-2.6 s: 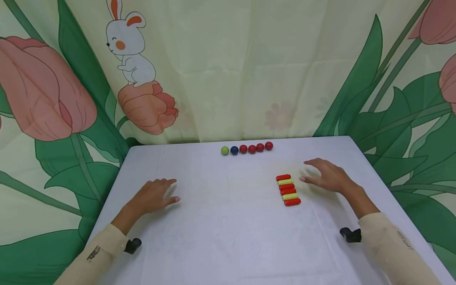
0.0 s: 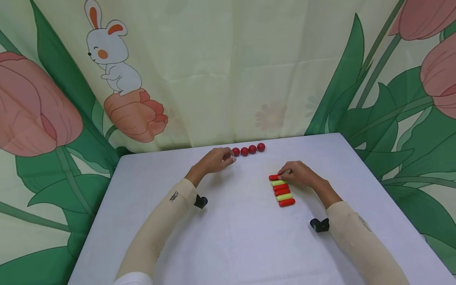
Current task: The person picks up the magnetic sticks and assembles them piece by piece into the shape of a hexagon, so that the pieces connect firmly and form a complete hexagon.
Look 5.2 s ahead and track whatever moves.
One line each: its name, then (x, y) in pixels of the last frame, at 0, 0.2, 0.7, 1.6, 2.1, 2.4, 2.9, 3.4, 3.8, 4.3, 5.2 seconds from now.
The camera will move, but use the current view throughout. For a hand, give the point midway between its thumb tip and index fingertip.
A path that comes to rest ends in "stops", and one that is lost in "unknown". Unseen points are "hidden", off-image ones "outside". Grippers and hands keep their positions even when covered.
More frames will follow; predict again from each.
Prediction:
red magnetic ball: (261, 147) (261, 147) (261, 147) (261, 147) (263, 149) (264, 150) (259, 152) (245, 162) (231, 172) (215, 181) (201, 196)
red magnetic stick: (276, 177) (276, 177) (276, 176) (276, 176) (276, 175) (277, 175) (276, 176) (272, 176) (270, 176) (264, 175) (239, 181)
left hand: (237, 159) (239, 157) (250, 150) (263, 147) (267, 151) (269, 151) (263, 154) (249, 164) (236, 175) (221, 183) (206, 199)
right hand: (282, 178) (281, 177) (281, 177) (281, 177) (281, 177) (281, 177) (281, 178) (278, 178) (274, 178) (269, 177) (244, 183)

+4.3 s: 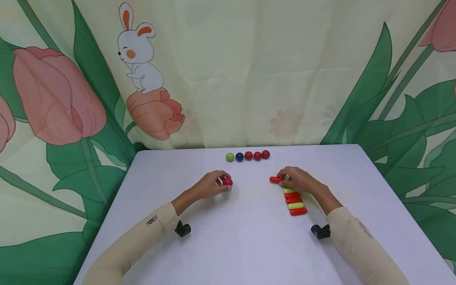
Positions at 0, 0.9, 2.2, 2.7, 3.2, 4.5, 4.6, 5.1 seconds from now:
red magnetic ball: (228, 182) (213, 196) (213, 196) (213, 195) stops
red magnetic stick: (276, 180) (252, 184) (226, 192) (225, 193) stops
left hand: (233, 185) (218, 199) stops
right hand: (281, 182) (257, 186) (230, 193) (229, 195) (228, 196) (244, 193) (250, 192) (264, 176)

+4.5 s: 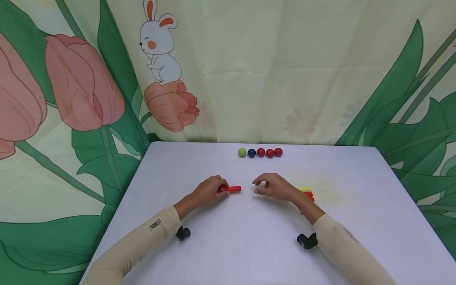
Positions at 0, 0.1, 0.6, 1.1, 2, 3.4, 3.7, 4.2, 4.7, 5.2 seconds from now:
red magnetic ball: (279, 152) (279, 152) (279, 152) (278, 153) (282, 154) (279, 166) (273, 170) (257, 179) (243, 186) (240, 189)
right hand: (256, 189) (262, 189) (276, 174) (279, 155) (282, 155) (279, 168) (273, 172) (258, 181) (244, 188) (243, 191)

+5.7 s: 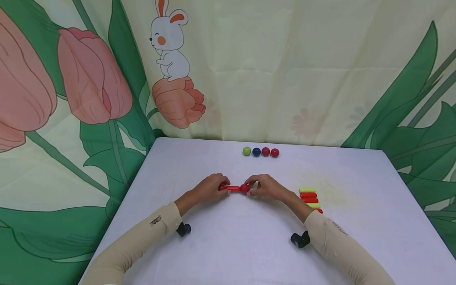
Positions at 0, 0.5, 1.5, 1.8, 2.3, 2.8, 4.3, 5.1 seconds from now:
yellow-green magnetic stick: (307, 190) (307, 190) hidden hidden (307, 190) (305, 188) (280, 181) (259, 187)
left hand: (232, 190) (243, 190) stops
right hand: (249, 190) (249, 190) (275, 185) (299, 186) (311, 191) (308, 188) (282, 185) (260, 189)

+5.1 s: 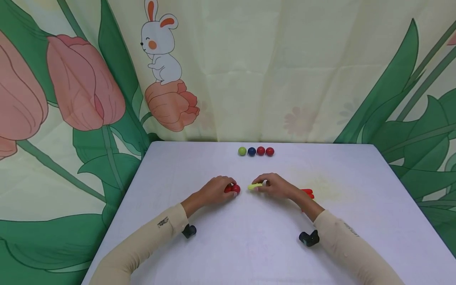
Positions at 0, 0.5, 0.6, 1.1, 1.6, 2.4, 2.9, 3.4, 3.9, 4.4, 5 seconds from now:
red magnetic ball: (270, 151) (270, 151) (270, 151) (270, 151) (270, 151) (270, 151) (270, 151) (270, 151) (272, 155) (269, 167) (257, 184)
yellow-green magnetic stick: (255, 186) (248, 186) (247, 187) (246, 187) (245, 188) (244, 188) stops
right hand: (256, 188) (249, 188) (248, 188) (250, 188) (250, 190) (248, 189) (260, 164) (270, 153) (273, 156) (270, 167) (257, 185)

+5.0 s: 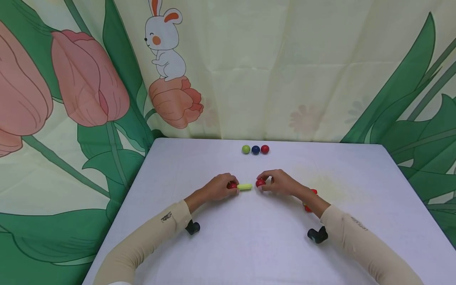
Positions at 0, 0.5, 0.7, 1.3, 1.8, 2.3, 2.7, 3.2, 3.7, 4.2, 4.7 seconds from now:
red magnetic ball: (260, 183) (256, 186) (256, 186) (256, 186) (254, 187) (252, 188) stops
red magnetic stick: (313, 192) (313, 192) (313, 192) (313, 192) (313, 192) (313, 192) (313, 192) (310, 192) (307, 192) (306, 190) (303, 186)
left hand: (241, 190) (241, 190) (241, 190) (241, 190) (248, 188) stops
right hand: (261, 185) (256, 188) (258, 188) (260, 188) (259, 189) (257, 189) (256, 189) (275, 184) (307, 191) (314, 190) (308, 188)

